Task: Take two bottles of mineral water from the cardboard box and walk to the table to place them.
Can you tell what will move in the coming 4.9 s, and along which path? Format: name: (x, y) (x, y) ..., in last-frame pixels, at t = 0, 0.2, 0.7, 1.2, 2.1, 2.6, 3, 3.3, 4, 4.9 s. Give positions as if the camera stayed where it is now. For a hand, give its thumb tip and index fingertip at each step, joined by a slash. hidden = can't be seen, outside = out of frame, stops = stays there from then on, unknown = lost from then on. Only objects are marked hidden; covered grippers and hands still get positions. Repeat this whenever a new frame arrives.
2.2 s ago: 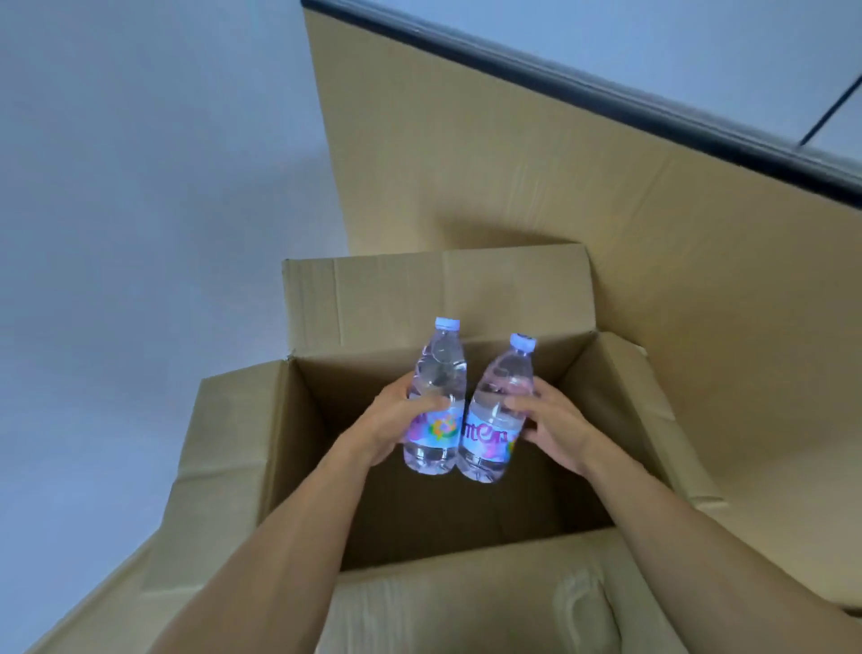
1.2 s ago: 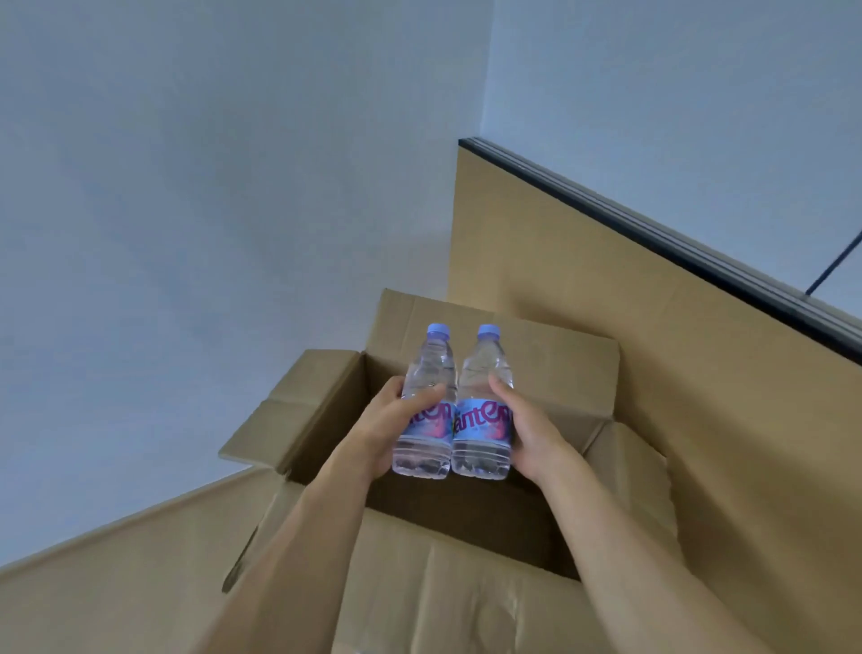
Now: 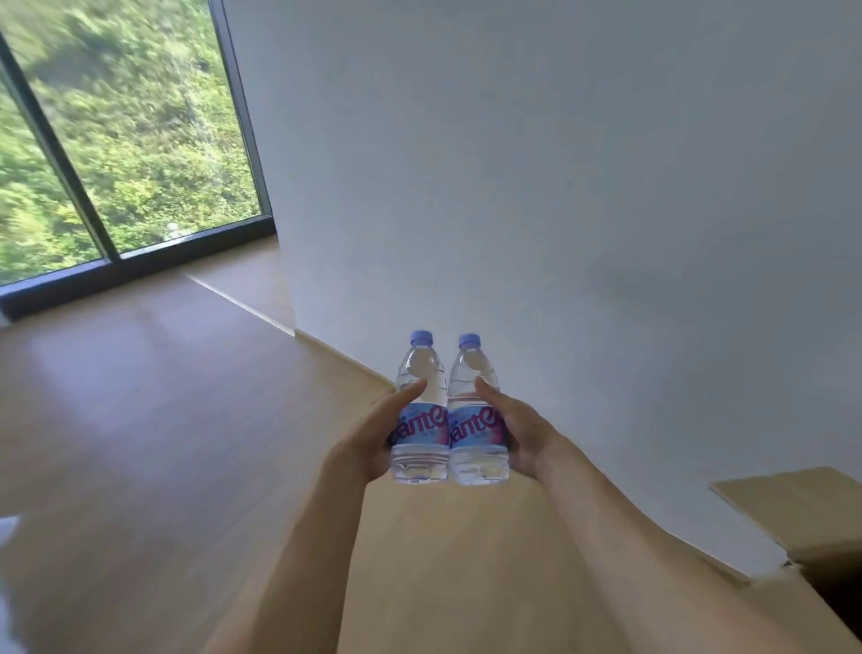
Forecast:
purple-capped Ganten water bottle: (420, 411) (336, 407) (193, 380) (133, 342) outside outside outside outside outside outside
purple-capped Ganten water bottle: (475, 413) (391, 403) (247, 366) (181, 322) outside outside outside outside outside outside
left hand: (432, 387)/(429, 393) (344, 381)/(346, 387) (197, 349)/(196, 361) (130, 312)/(133, 323) outside outside outside outside outside outside
right hand: (469, 383)/(452, 399) (382, 375)/(366, 394) (228, 343)/(227, 364) (164, 301)/(153, 326) outside outside outside outside outside outside

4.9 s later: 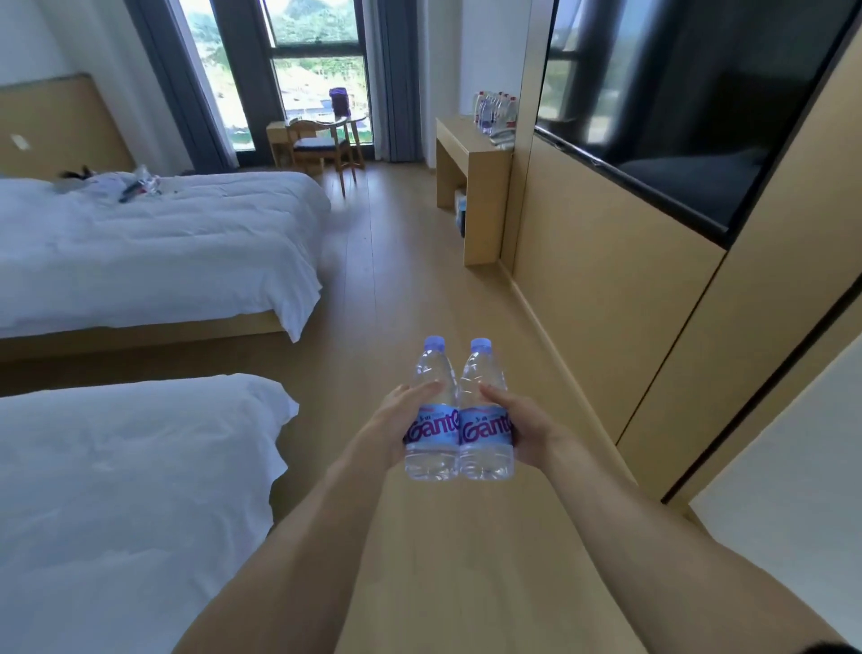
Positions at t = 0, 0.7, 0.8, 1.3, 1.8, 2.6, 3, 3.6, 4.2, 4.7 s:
purple-capped Ganten water bottle: (432, 411) (420, 259) (421, 248) (414, 205) (406, 174) (395, 146) (392, 143) (398, 130) (409, 115) (436, 113)
purple-capped Ganten water bottle: (483, 411) (452, 262) (451, 252) (437, 211) (426, 178) (411, 148) (406, 144) (411, 128) (419, 114) (444, 113)
left hand: (449, 390)/(447, 397) (431, 244)/(429, 252) (430, 234)/(429, 241) (421, 192)/(417, 201) (412, 161)/(406, 171) (399, 136)/(396, 144) (396, 133)/(392, 142) (402, 121)/(399, 129) (412, 109)/(413, 115) (439, 108)/(440, 113)
right hand: (473, 388)/(462, 399) (445, 244)/(441, 258) (444, 234)/(441, 249) (432, 198)/(428, 211) (421, 166)/(418, 178) (408, 139)/(407, 148) (404, 136)/(402, 144) (408, 120)/(407, 129) (418, 107)/(417, 115) (442, 106)/(444, 115)

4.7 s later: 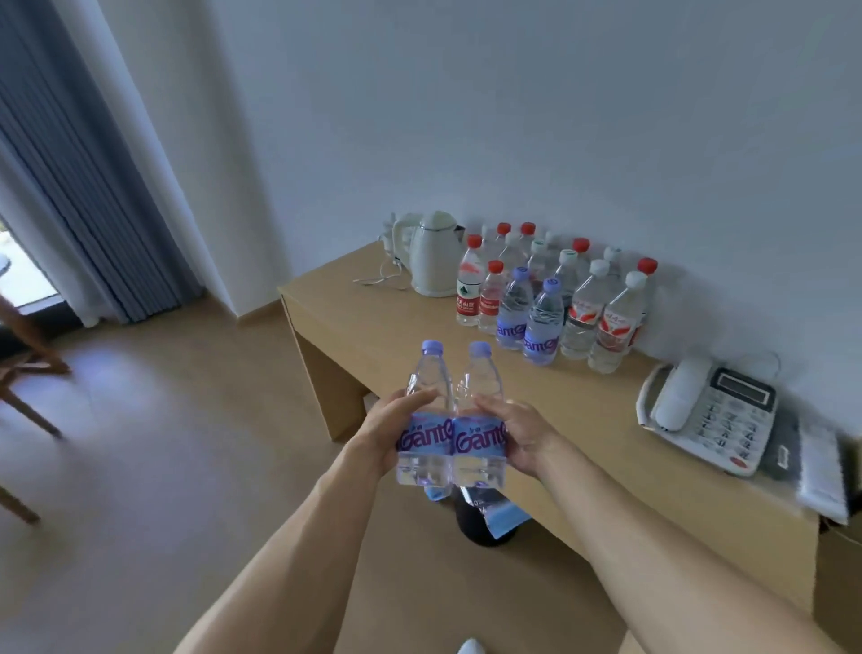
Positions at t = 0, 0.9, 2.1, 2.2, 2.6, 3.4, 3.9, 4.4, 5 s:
purple-capped Ganten water bottle: (427, 417) (562, 358) (554, 355) (554, 353) (554, 356) (575, 334) stops
purple-capped Ganten water bottle: (480, 418) (604, 368) (589, 365) (589, 365) (589, 366) (589, 365) (603, 355) (609, 341) (610, 343)
left hand: (440, 398)/(432, 399) (565, 357)/(566, 340) (560, 341)/(569, 313) (561, 335)/(573, 313) (565, 334)/(570, 322) (585, 309)/(587, 301) (591, 314)/(588, 302) (559, 280)/(566, 273) (492, 238)/(492, 223)
right hand: (467, 400)/(463, 406) (591, 365)/(614, 362) (579, 364)/(605, 347) (580, 364)/(604, 349) (582, 367)/(603, 348) (583, 365)/(607, 351) (599, 354)/(620, 345) (608, 337)/(631, 327) (608, 342)/(632, 331)

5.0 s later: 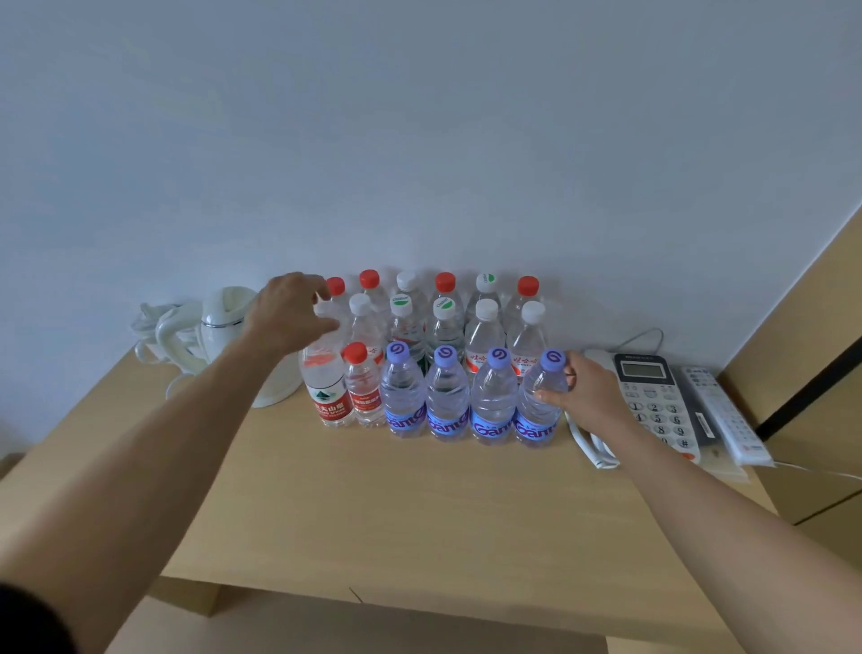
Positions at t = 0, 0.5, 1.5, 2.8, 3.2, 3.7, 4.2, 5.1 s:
tall red-capped water bottle: (326, 382) (317, 375) (287, 370) stops
small red-capped water bottle: (364, 386) (364, 386) (357, 386) (346, 364) stops
left hand: (337, 321)/(325, 297) (326, 358)/(306, 346) (362, 349)/(354, 320) (396, 362)/(403, 344) (388, 360)/(390, 346) (461, 364)/(454, 333) (445, 366)/(438, 347) (442, 347)/(437, 320)
right hand: (534, 396)/(548, 369) (534, 398)/(547, 372) (529, 377)/(549, 336) (461, 367)/(459, 339) (463, 367)/(462, 343) (505, 361)/(487, 350) (498, 362)/(493, 353) (542, 382)/(550, 352)

